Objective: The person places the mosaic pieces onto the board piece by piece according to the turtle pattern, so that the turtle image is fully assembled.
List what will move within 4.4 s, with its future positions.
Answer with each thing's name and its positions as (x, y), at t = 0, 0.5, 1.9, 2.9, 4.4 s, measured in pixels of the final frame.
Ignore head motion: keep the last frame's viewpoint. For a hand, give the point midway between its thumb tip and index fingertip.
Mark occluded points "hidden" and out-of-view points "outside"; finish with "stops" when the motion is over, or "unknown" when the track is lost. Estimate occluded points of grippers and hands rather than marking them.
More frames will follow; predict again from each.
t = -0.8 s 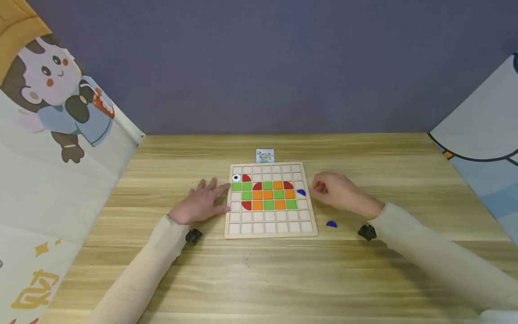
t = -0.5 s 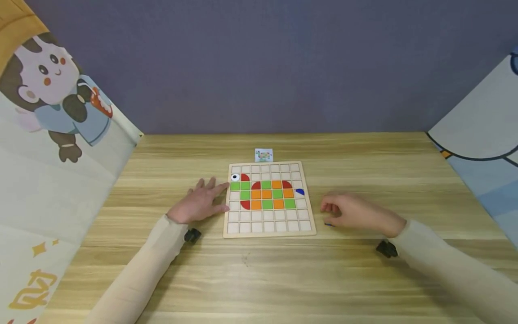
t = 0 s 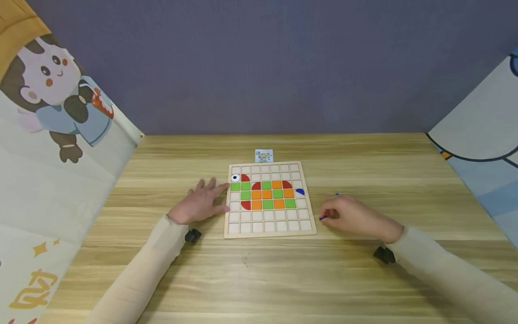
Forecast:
blue semicircle mosaic piece: (323, 218) (268, 213) (255, 224) stops
blue semicircle mosaic piece: hidden (337, 200) (337, 200) (335, 201) (288, 225)
right hand: (324, 222) (271, 218) (257, 224) (336, 204) (292, 229)

